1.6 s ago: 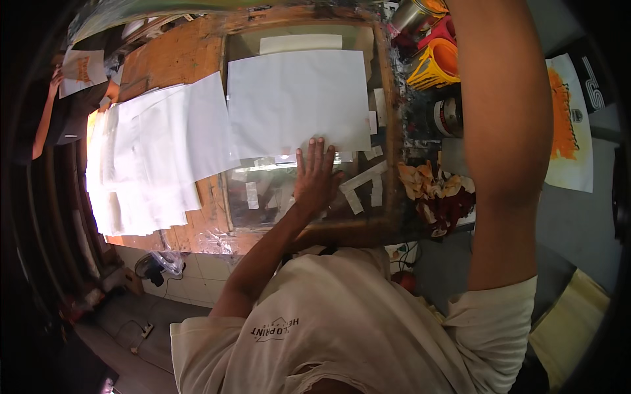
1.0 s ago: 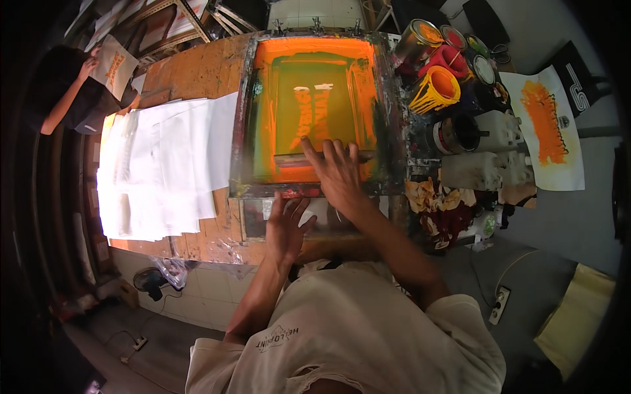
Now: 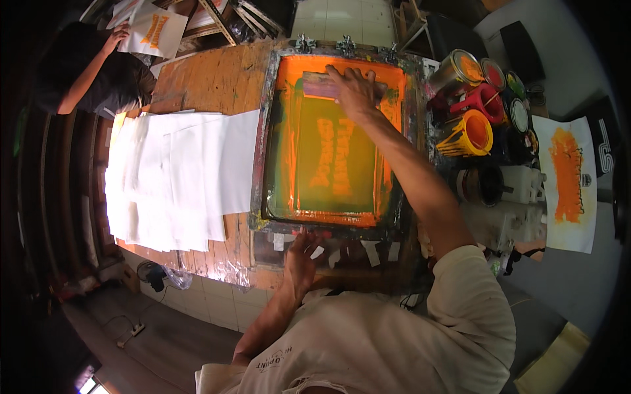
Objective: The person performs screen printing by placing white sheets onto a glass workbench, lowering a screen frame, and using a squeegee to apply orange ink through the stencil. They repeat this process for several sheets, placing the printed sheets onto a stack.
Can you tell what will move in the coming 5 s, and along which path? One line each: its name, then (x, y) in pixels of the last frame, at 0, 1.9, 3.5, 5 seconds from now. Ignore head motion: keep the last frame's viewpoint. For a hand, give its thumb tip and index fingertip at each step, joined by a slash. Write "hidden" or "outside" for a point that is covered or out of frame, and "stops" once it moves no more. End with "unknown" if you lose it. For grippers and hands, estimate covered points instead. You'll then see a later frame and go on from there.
screen printing frame with orange ink: (337, 140) (337, 37) (248, 42) hidden
white sheet: hidden (194, 169) (208, 98) hidden
left hand: (299, 230)/(312, 237) (177, 157)/(169, 158) (360, 228)/(355, 200) (363, 230)/(357, 204)
right hand: (342, 92)/(331, 65) outside outside/(347, 20) (320, 45)/(330, 41)

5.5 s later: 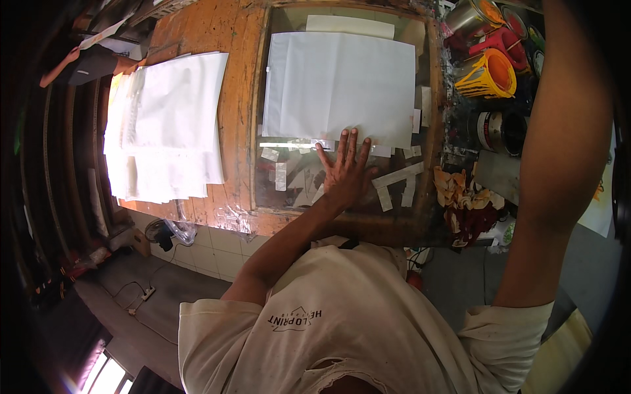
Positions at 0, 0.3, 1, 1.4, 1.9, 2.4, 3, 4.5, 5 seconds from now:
screen printing frame with orange ink: hidden hidden outside outside (352, 74) (344, 74) (344, 70) hidden hidden
wooden-handled squeegee: hidden hidden hidden hidden (352, 131) (344, 140) (349, 21) hidden hidden
white sheet: (340, 89) (343, 89) (349, 90) (353, 91) hidden hidden hidden (349, 79) (140, 108)
right hand: outside outside outside outside (337, 129)/(334, 96) (346, 141)/(329, 113) (347, 24)/(331, 3) unknown

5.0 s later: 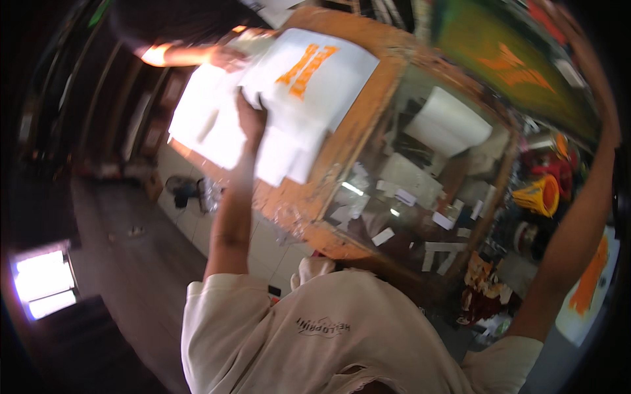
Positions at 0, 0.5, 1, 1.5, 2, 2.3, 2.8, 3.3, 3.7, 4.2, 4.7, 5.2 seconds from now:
screen printing frame with orange ink: hidden hidden (510, 80) (505, 79) (496, 67) (505, 73) (500, 76) (487, 65) (478, 65) (477, 66) (500, 59) (507, 54)
wooden-handled squeegee: hidden hidden (558, 56) (558, 61) (544, 53) (549, 52) (563, 77) (565, 91) (565, 97) (551, 88) (534, 22) (532, 20)
white sheet: (311, 77) outside outside outside outside outside hidden hidden hidden hidden hidden hidden
bundle of white sheets: (227, 123) (227, 123) (227, 123) (268, 106) (294, 101) (304, 104) (305, 101) (305, 98) (308, 99) (295, 92) (233, 102) (275, 68)
left hand: (271, 95)/(253, 87) (344, 167)/(330, 145) (318, 135)/(300, 124) (272, 105)/(257, 116) (282, 109)/(275, 119) (287, 123)/(262, 128) (275, 92)/(245, 72) (277, 90)/(260, 75) (270, 89)/(263, 81) (254, 79)/(252, 76) (192, 101)/(200, 93) (215, 76)/(222, 66)

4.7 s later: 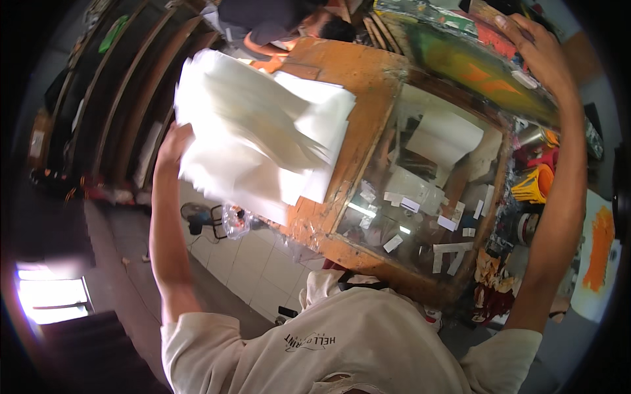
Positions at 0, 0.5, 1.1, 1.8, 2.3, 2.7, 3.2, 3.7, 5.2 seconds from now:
screen printing frame with orange ink: (473, 69) (478, 63) (497, 76) (488, 80) (488, 84) (483, 86) (466, 70) (472, 72) (484, 78)
wooden-handled squeegee: (498, 28) (496, 26) (546, 37) (540, 45) (532, 42) (524, 41) (494, 37) (490, 30) (520, 40)
bundle of white sheets: (251, 128) (288, 98) (319, 166) (320, 169) (319, 168) (320, 169) (253, 156) (226, 140) (320, 175)
left hand: (214, 127)/(220, 120) (239, 105)/(241, 96) (291, 192)/(268, 196) (289, 190)/(264, 195) (283, 189)/(254, 192) (280, 192)/(266, 196) (224, 138)/(214, 127) (184, 101)/(186, 86) (293, 201)/(275, 203)
right hand: (505, 22)/(512, 30) (502, 16)/(511, 27) (543, 32)/(544, 30) (539, 39)/(541, 39) (534, 39)/(535, 39) (527, 36)/(533, 33) (504, 25)/(513, 32) (494, 20)/(505, 34) (526, 35)/(533, 32)

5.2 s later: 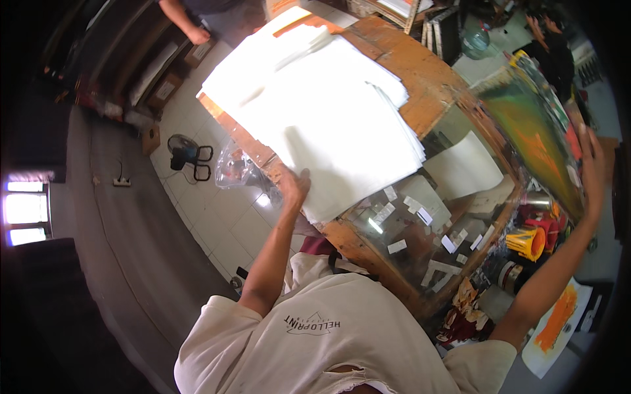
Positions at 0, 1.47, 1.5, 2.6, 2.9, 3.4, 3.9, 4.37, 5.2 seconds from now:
screen printing frame with orange ink: (532, 138) (533, 142) (534, 143) (556, 166) (556, 162) (549, 155) (545, 142) (536, 148) (529, 144)
wooden-handled squeegee: (575, 128) (565, 110) (566, 111) hidden hidden hidden (572, 127) (584, 155) (575, 145)
bundle of white sheets: (345, 153) (331, 127) (333, 127) (311, 106) (264, 93) (278, 33) (366, 45) (369, 98) (372, 95)
left hand: (308, 169)/(286, 165) (297, 148)/(302, 149) (299, 148)/(304, 149) (266, 88)/(245, 64) (279, 46)/(260, 19) outside outside (341, 92)/(327, 73) (279, 111)/(271, 106)
right hand: (583, 130)/(586, 128) (574, 115)/(572, 115) (574, 115)/(572, 116) (586, 129)/(579, 137) (585, 126)/(580, 134) (584, 121)/(581, 137) (581, 118)/(580, 139) (584, 144)/(587, 146) unknown

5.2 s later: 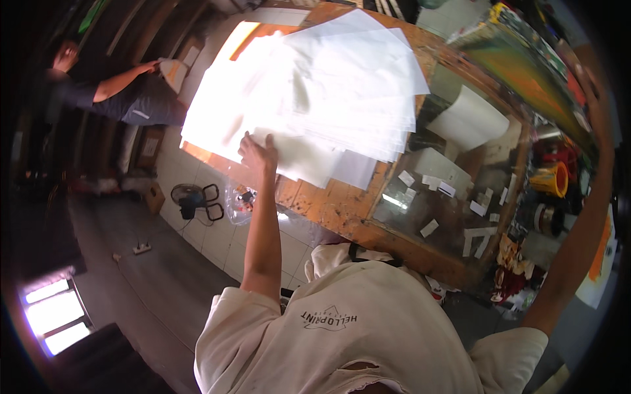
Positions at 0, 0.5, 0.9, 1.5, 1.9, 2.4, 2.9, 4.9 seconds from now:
screen printing frame with orange ink: (526, 82) (521, 81) (520, 71) (523, 73) (516, 72) (529, 76) (549, 86) hidden
wooden-handled squeegee: (571, 71) (564, 66) (564, 63) (570, 82) (572, 87) (574, 80) hidden hidden
white sheet: (291, 158) (235, 173) (263, 34) (354, 78) (357, 101) (357, 99) (420, 116) (463, 152)
left hand: (265, 135)/(255, 133) (170, 149)/(169, 148) outside (304, 85)/(295, 81) (317, 105)/(314, 86) (387, 126)/(385, 115) (444, 165)/(449, 146) (478, 224)/(486, 202)

